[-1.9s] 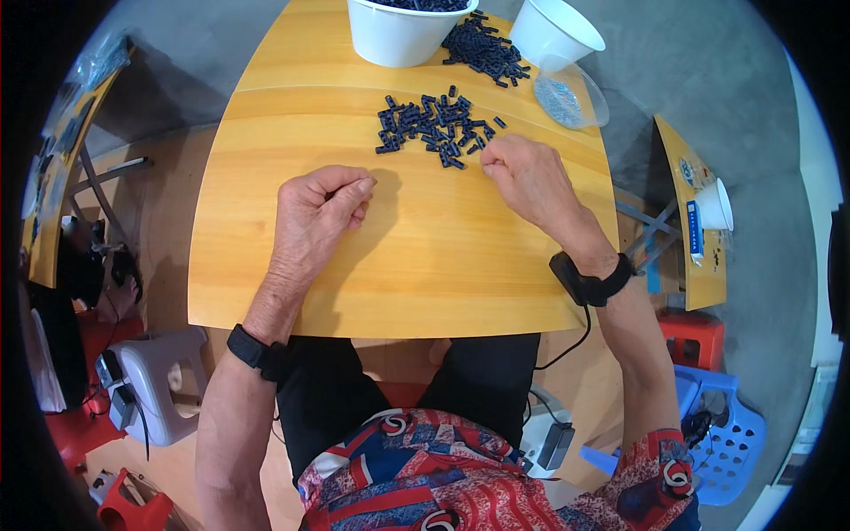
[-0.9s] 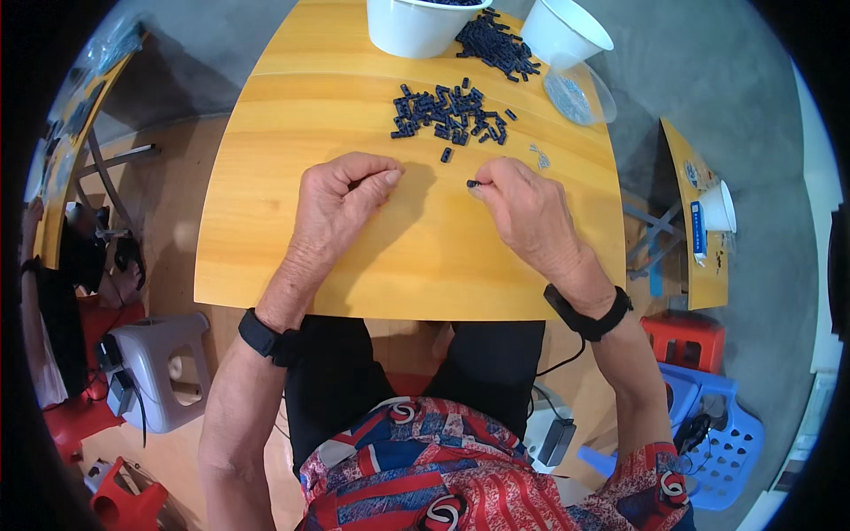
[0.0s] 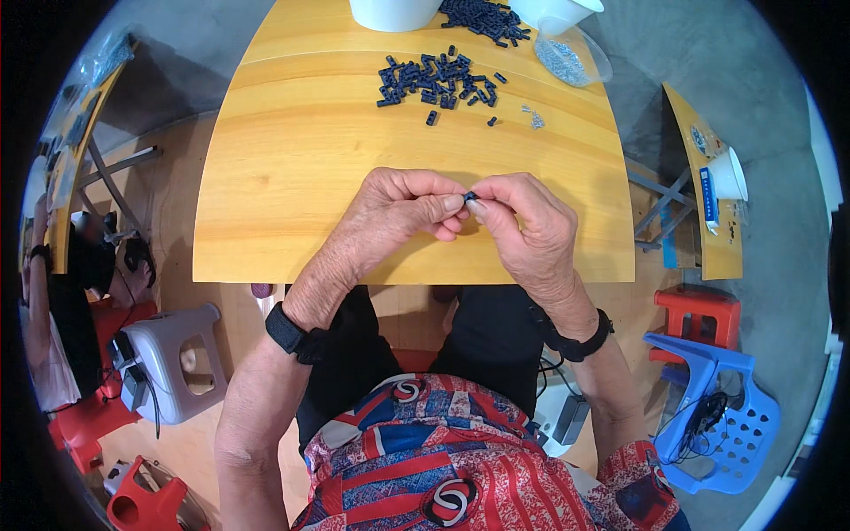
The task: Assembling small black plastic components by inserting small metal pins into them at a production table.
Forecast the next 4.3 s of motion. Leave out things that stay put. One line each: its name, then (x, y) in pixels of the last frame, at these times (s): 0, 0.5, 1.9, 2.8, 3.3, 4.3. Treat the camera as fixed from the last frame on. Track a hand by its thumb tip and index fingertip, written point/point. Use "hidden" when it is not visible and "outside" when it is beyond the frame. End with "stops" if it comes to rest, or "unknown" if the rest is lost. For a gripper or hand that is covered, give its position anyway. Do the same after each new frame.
slim black plastic insert: (493, 121) (493, 121) hidden (481, 188) (511, 172) (513, 175)
right hand: (483, 201)/(486, 191) (476, 206)/(481, 195) (494, 124)/(497, 113) (493, 186)/(481, 179) (523, 176)/(525, 168) (536, 136)/(536, 132)

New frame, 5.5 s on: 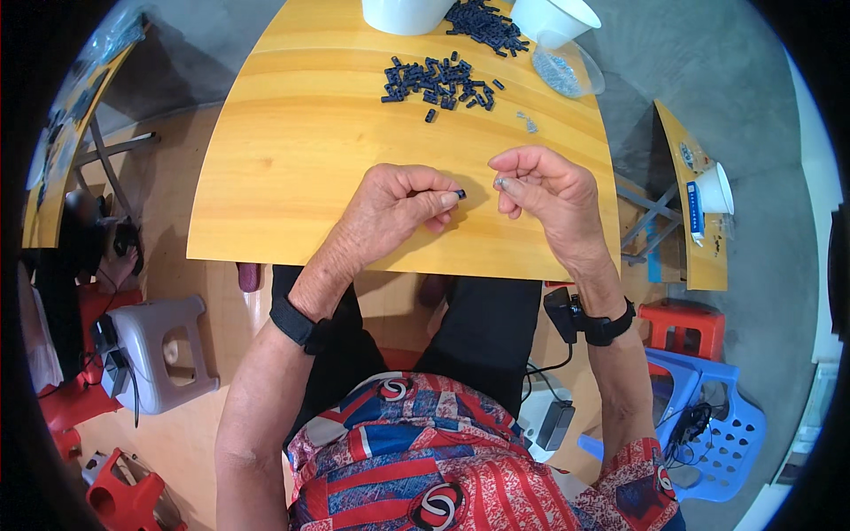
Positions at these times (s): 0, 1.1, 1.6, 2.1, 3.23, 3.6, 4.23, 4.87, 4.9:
small metal pin: (499, 182) (462, 195) (465, 191) (464, 196) (463, 193) (460, 190) (463, 181) hidden hidden
right hand: (504, 183)/(493, 167) (474, 186)/(468, 178) (476, 185)/(464, 173) (478, 187)/(465, 179) (475, 184)/(463, 177) (472, 190)/(461, 179) (485, 188)/(479, 171) (469, 198)/(466, 189) (468, 197)/(465, 189)

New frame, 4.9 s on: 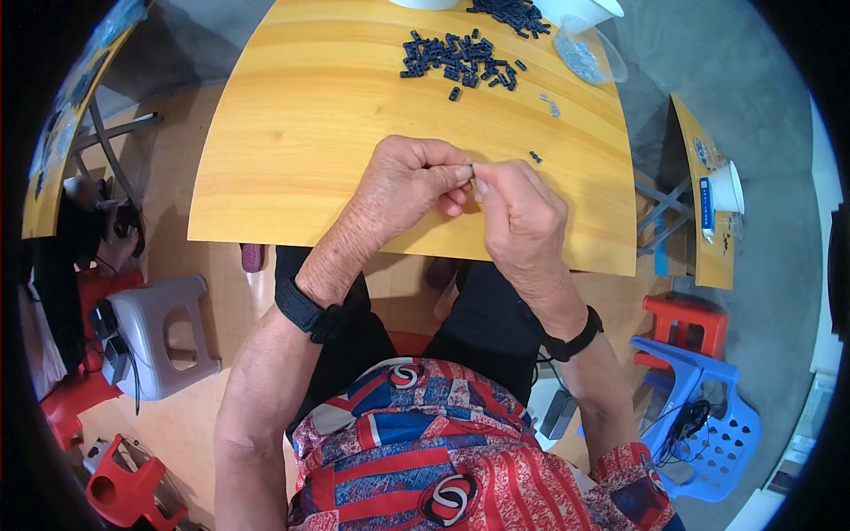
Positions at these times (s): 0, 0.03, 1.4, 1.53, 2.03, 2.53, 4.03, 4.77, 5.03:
slim black plastic insert: (535, 157) (535, 157) (535, 157) (535, 157) (535, 157) (535, 157) (487, 178) stops
right hand: (492, 181)/(489, 171) (491, 180)/(488, 172) (485, 177)/(480, 179) (489, 176)/(486, 178) (498, 185)/(495, 173) (552, 170)/(556, 158) (505, 175)/(498, 171) stops

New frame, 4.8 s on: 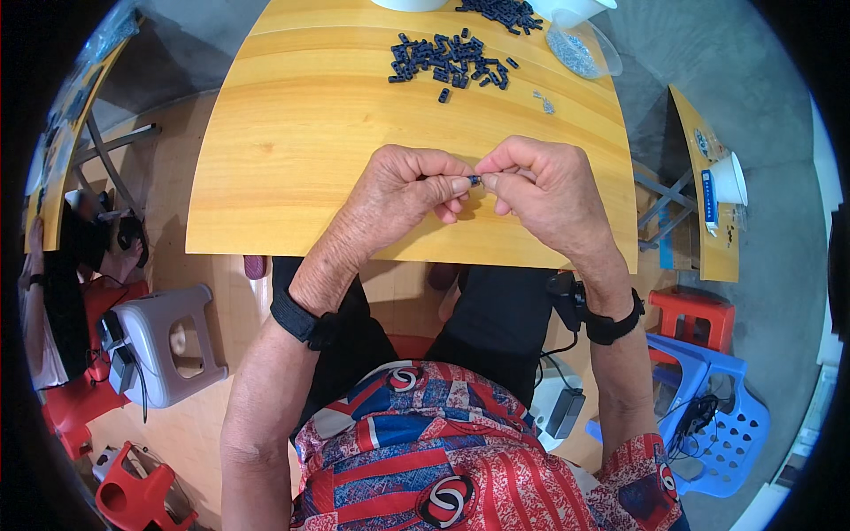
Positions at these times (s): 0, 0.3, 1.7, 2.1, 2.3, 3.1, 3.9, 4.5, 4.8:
left hand: (465, 181)/(471, 186) (466, 181)/(472, 187) (466, 179)/(472, 183) (465, 179)/(470, 182) (461, 180)/(466, 185) (460, 168)/(467, 176) (459, 178)/(466, 183) (463, 173)/(469, 169) (465, 171)/(471, 167)
right hand: (493, 176)/(486, 174) (493, 176)/(485, 174) (490, 174)/(482, 173) (493, 170)/(484, 159) (486, 168)/(478, 159) (491, 164)/(486, 163) (484, 202)/(484, 197) (480, 188)/(489, 157) (486, 181)/(490, 158)

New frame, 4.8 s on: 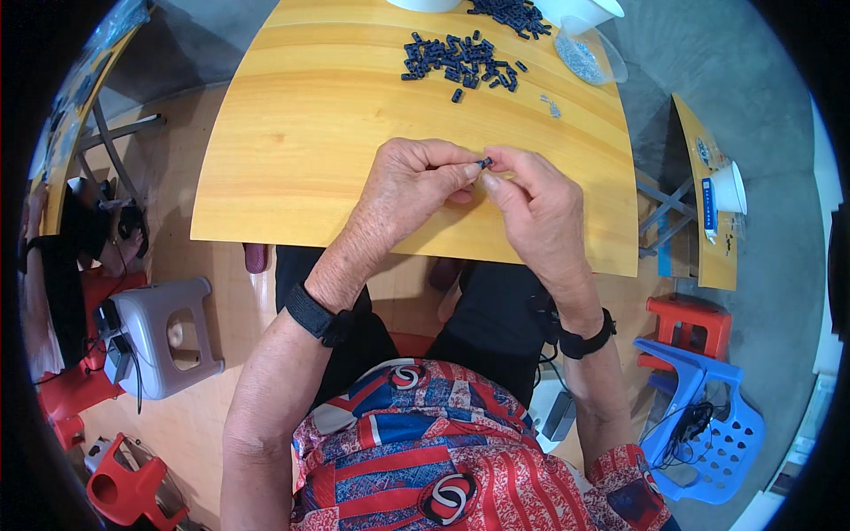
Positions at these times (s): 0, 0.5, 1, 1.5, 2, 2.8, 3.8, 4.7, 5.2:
left hand: (472, 169)/(478, 165) (467, 165)/(476, 166) (467, 159)/(476, 167) (467, 162)/(477, 163) (469, 169)/(477, 173) (475, 177)/(479, 187) (461, 192)/(472, 197) (390, 119)/(398, 119) (399, 128)/(404, 128)
right hand: (493, 179)/(498, 157) (489, 162)/(486, 159) (490, 158)/(489, 156) (481, 186)/(506, 157) (480, 187)/(504, 183) (484, 193)/(508, 184) (467, 208)/(484, 204) (622, 229)/(628, 217) (652, 178)/(647, 170)

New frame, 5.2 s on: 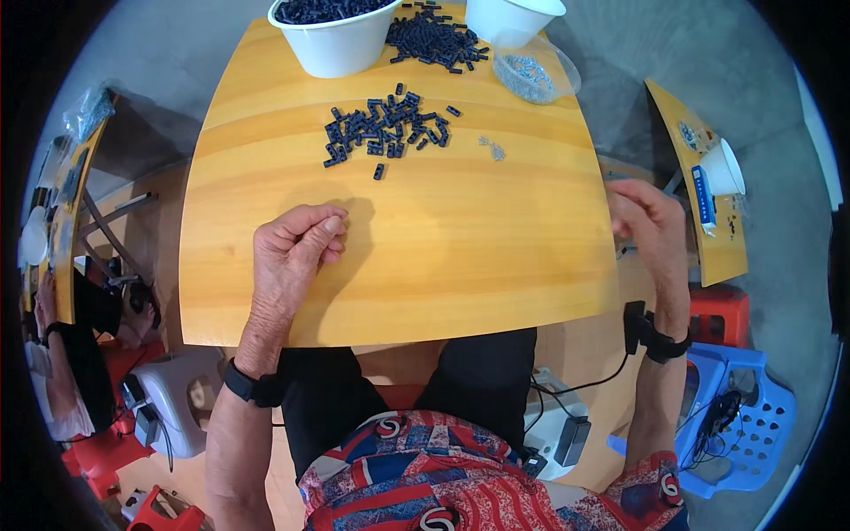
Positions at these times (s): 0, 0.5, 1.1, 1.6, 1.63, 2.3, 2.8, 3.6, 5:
black plastic housing: (379, 171) (379, 171) (379, 171) (379, 171) (379, 171) (392, 235) (394, 239) (389, 258) (385, 244)
slim black plastic insert: (422, 143) (436, 142) (414, 148) (395, 155) (396, 155) (416, 171) stops
left hand: (333, 218)/(342, 214) (345, 219)/(353, 213) (350, 218)/(358, 214) (351, 217)/(359, 214) (351, 217)/(359, 213) (383, 229)/(394, 226) (379, 228)/(394, 230) (381, 253)/(395, 242) (386, 249)/(389, 247)
right hand: (623, 200)/(618, 190) (451, 139)/(442, 136) (430, 157)/(435, 158) (405, 167)/(406, 155) (401, 169)/(402, 156) (412, 243)/(401, 224) (417, 255)/(419, 234) (402, 264)/(400, 248) (494, 139)/(494, 138)

